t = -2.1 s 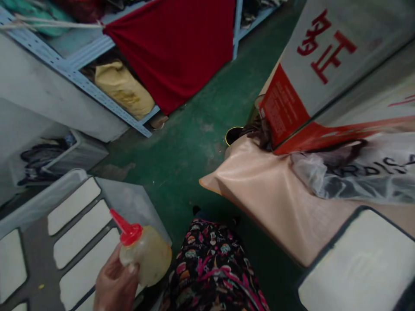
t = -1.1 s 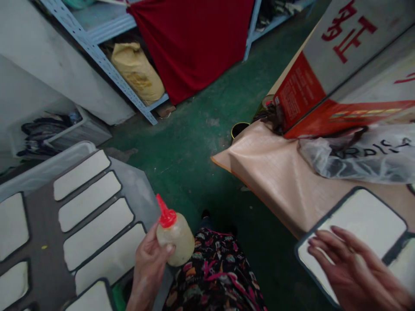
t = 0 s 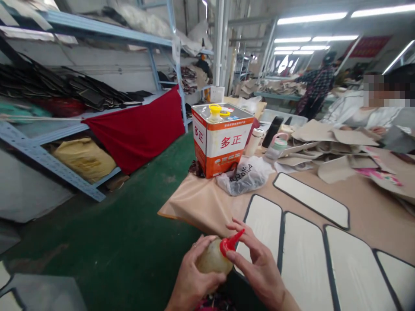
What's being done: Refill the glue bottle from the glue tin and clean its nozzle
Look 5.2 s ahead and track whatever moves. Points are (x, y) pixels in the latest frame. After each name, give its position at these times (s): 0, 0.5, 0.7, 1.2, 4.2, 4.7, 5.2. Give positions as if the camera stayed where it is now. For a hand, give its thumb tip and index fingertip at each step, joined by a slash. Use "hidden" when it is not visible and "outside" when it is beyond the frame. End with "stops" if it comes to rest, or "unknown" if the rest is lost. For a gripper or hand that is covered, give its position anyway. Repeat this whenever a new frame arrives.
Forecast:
translucent plastic glue bottle: (214, 259) (209, 215) (192, 196) (209, 198) hidden (160, 163) (187, 129)
red nozzle cap: (230, 244) (220, 202) (205, 186) (221, 186) (260, 199) stops
left hand: (220, 275)/(216, 240) (210, 229)/(212, 203) (200, 204)/(197, 186) (209, 206)/(210, 187) unknown
right hand: (227, 250)/(225, 242) (232, 205)/(244, 188) (257, 192)/(259, 185) (217, 191)/(220, 190) (273, 178)/(276, 173) (226, 110)/(231, 105) unknown

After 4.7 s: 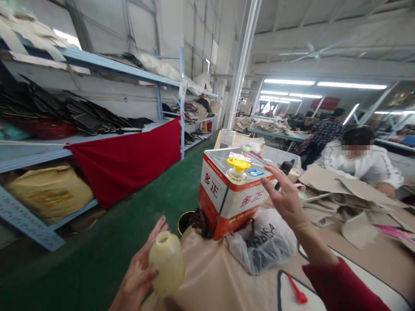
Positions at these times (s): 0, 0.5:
translucent plastic glue bottle: (167, 263) (206, 194)
left hand: (155, 269)/(167, 232) (199, 190)/(202, 177)

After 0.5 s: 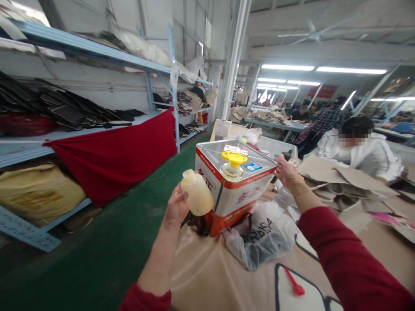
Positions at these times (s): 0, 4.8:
yellow tin cap: (235, 159) (319, 231)

